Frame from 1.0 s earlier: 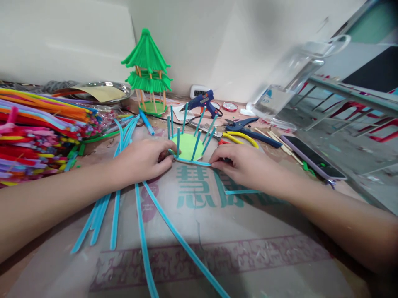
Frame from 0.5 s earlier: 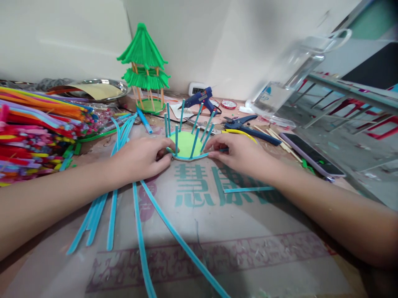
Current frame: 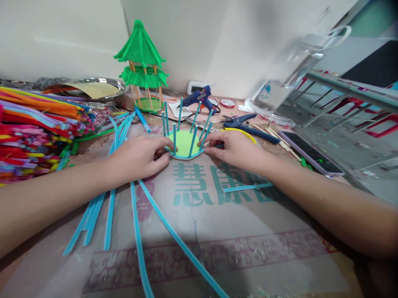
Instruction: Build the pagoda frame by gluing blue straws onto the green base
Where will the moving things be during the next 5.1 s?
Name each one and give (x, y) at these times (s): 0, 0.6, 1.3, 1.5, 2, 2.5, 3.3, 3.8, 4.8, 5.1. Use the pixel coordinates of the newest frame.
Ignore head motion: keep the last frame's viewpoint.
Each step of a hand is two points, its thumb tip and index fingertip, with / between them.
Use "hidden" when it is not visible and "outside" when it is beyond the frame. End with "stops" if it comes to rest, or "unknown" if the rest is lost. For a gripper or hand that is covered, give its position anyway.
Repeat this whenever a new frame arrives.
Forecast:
left hand: (168, 155)/(171, 152) (157, 148)/(159, 141) (171, 162)/(175, 159) (171, 162)/(173, 159) (169, 156)/(172, 150) (170, 156)/(171, 149) (172, 156)/(172, 155) (172, 157)/(170, 157) (172, 157)/(171, 156) (171, 157)/(172, 155)
right hand: (205, 149)/(202, 148) (197, 151)/(196, 150) (197, 152)/(197, 150) (197, 152)/(197, 150) (195, 155)/(194, 153) stops

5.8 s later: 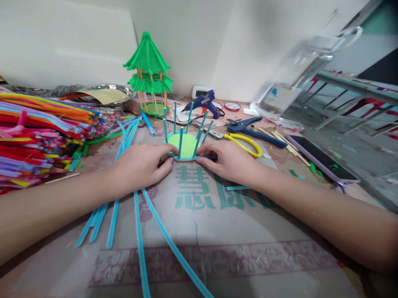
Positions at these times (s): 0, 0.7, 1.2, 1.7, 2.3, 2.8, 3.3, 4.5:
light blue pipe cleaner strip: (193, 159) (193, 159) (195, 161) (197, 163) (194, 161) (201, 164) (201, 171) (200, 172)
dark blue hot glue gun: (203, 101) (203, 101) (203, 101) (203, 101) (203, 101) (203, 101) (203, 101) (219, 88)
left hand: (171, 160)/(175, 155) (172, 157)/(174, 153) (166, 154)/(171, 147) (173, 156)/(172, 152) (170, 157)/(171, 153) (167, 153)/(171, 150) stops
right hand: (198, 159)/(196, 156) (198, 156)/(196, 157) (199, 158)/(195, 156) (201, 153)/(194, 154) (195, 163)/(201, 161) (203, 150)/(197, 134) (218, 130)/(216, 127) (213, 103)/(210, 102)

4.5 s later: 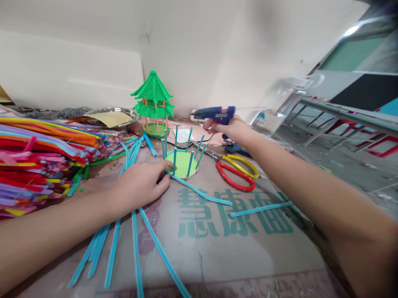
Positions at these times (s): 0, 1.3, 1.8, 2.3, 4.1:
dark blue hot glue gun: (215, 114) (226, 184) (226, 184) (226, 184) (201, 119)
right hand: (211, 127)/(208, 126) (215, 194)/(223, 182) (215, 194)/(223, 183) (215, 194)/(224, 183) (198, 128)/(201, 127)

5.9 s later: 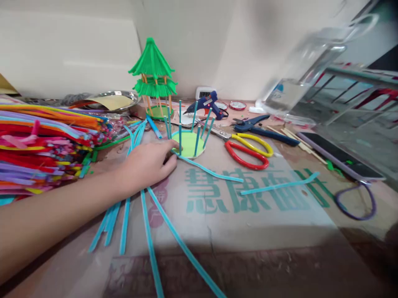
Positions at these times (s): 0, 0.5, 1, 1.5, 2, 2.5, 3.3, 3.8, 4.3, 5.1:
light blue pipe cleaner strip: (209, 171) (208, 172) (210, 171) (207, 171) (203, 167) (202, 156) (203, 153) (202, 152) (201, 151) (198, 152)
left hand: (173, 153)/(174, 148) (174, 155)/(174, 149) (173, 155)/(174, 156) (174, 155)/(175, 154) (175, 154)/(172, 156) (174, 154)/(172, 154) (174, 154)/(172, 153) (174, 154)/(172, 154) (172, 151)/(173, 148) (180, 156)/(180, 150)

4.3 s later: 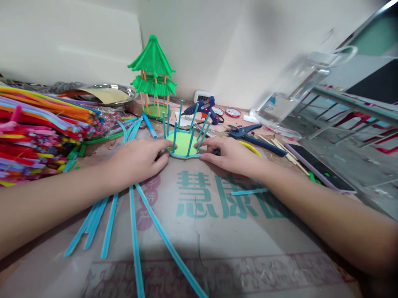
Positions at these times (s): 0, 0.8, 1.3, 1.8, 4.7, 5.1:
light blue pipe cleaner strip: (195, 156) (192, 156) (192, 155) (191, 158) (204, 174) (199, 176)
left hand: (166, 153)/(168, 150) (174, 159)/(174, 153) stops

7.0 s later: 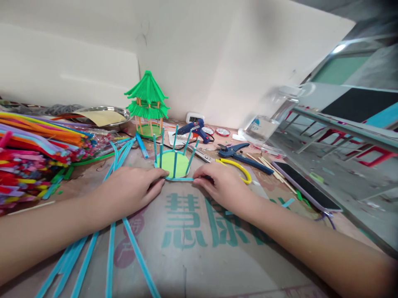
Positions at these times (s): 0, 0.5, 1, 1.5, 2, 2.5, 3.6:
light blue pipe cleaner strip: (188, 180) (187, 176) (184, 175) (182, 174) (181, 179) stops
right hand: (194, 180)/(195, 181) (195, 175)/(195, 175) (190, 172)/(188, 171) (189, 171)/(185, 171) (187, 179)/(186, 181) stops

